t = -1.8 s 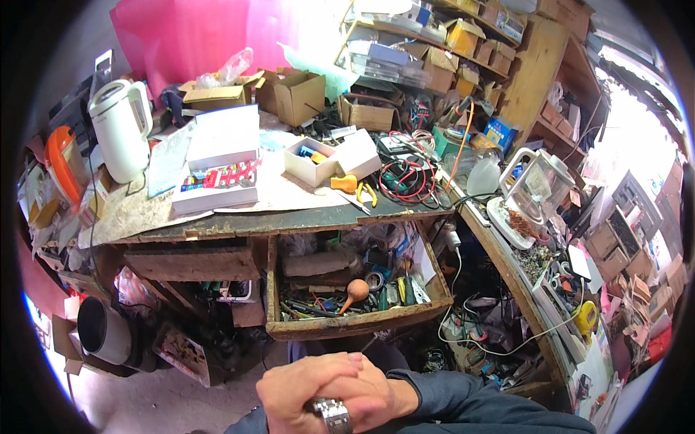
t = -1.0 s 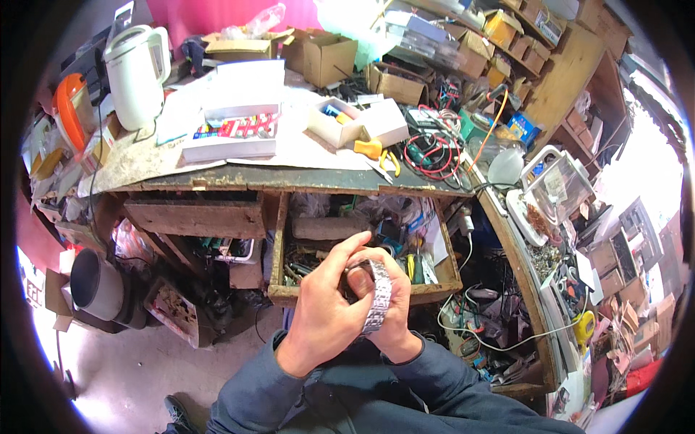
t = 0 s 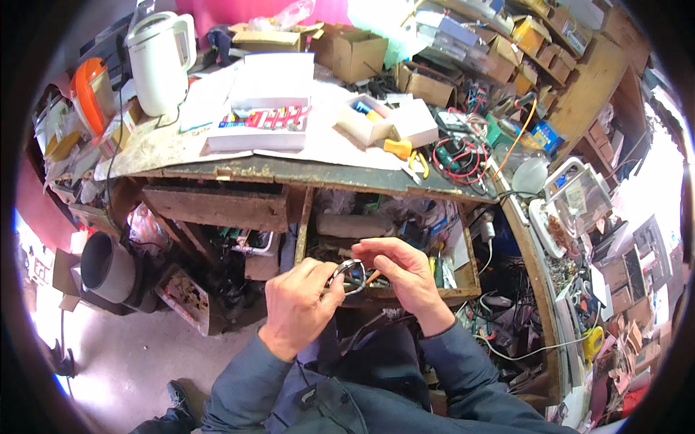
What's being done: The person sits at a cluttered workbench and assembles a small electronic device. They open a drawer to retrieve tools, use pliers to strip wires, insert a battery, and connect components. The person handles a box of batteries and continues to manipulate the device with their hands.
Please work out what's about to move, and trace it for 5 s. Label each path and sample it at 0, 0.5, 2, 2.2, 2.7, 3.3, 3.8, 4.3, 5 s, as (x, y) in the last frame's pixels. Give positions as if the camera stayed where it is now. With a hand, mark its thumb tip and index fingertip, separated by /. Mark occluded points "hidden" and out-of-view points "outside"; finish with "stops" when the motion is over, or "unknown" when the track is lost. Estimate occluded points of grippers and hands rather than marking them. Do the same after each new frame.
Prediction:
silver metal wristwatch: (347, 273) (333, 285) (334, 281) (330, 287) (337, 288) (329, 286) (329, 292) (301, 280) (311, 285)
left hand: (340, 280)/(337, 270) (328, 292)/(326, 279) (323, 282)/(320, 269) (324, 284)/(322, 266) (329, 284)/(327, 278) (325, 282)/(323, 274) (322, 288)/(320, 279) (295, 276)/(298, 263) (302, 279)/(311, 275)
right hand: (367, 266)/(358, 246) (339, 289)/(338, 277) (343, 281)/(339, 267) (342, 281)/(339, 267) (341, 284)/(339, 274) (337, 284)/(335, 275) (334, 286)/(335, 275) (311, 290)/(319, 266) (321, 294)/(329, 277)

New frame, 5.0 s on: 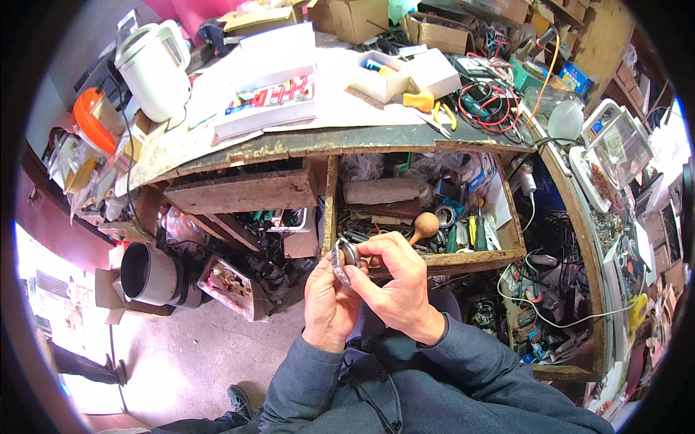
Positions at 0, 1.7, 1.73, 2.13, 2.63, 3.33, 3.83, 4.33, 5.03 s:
silver metal wristwatch: (343, 259) (346, 268) (347, 266) (347, 269) (346, 256) (326, 276) (340, 277) (350, 342) (344, 270)
left hand: (334, 254)/(344, 248) (339, 272)/(338, 260) (339, 272)/(337, 261) (341, 272)/(342, 260) (333, 260)/(327, 248) (315, 264)/(328, 257) (330, 276)/(326, 261) (343, 334)/(336, 322) (332, 262)/(345, 255)
right hand: (353, 269)/(361, 249) (360, 266)/(351, 256) (360, 266)/(350, 256) (363, 272)/(353, 258) (358, 243)/(350, 232) (339, 271)/(335, 256) (350, 270)/(347, 258) (366, 337)/(356, 318) (355, 247)/(354, 263)

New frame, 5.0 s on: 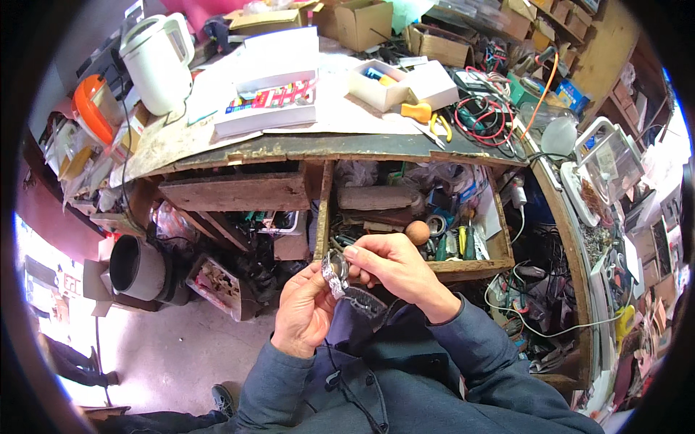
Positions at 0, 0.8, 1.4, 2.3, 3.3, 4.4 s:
silver metal wristwatch: (337, 273) (332, 272) (331, 266) (359, 279) (381, 271) (372, 268)
left hand: (325, 265)/(337, 259) (319, 269)/(325, 258) (317, 263)/(315, 250) (358, 281)/(360, 269) (374, 283)/(380, 259) (375, 280)/(377, 249)
right hand: (348, 252)/(347, 267) (348, 269)/(346, 274) (345, 270)/(343, 265) (370, 288)/(382, 280) (389, 281)/(395, 270) (385, 255)/(387, 253)

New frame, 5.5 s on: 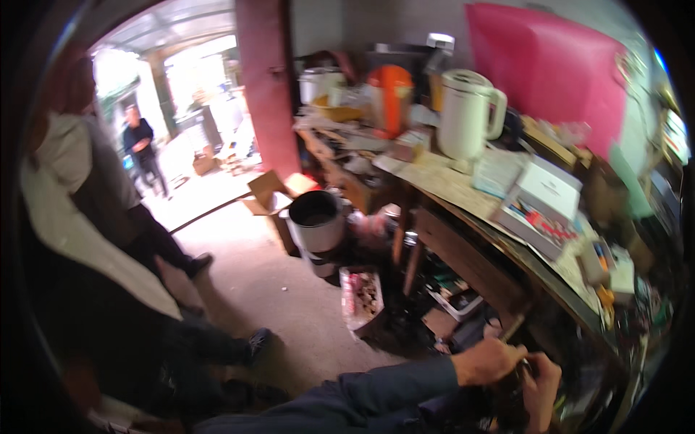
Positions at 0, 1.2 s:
right hand: (522, 365)/(527, 360) (506, 369)/(511, 359)

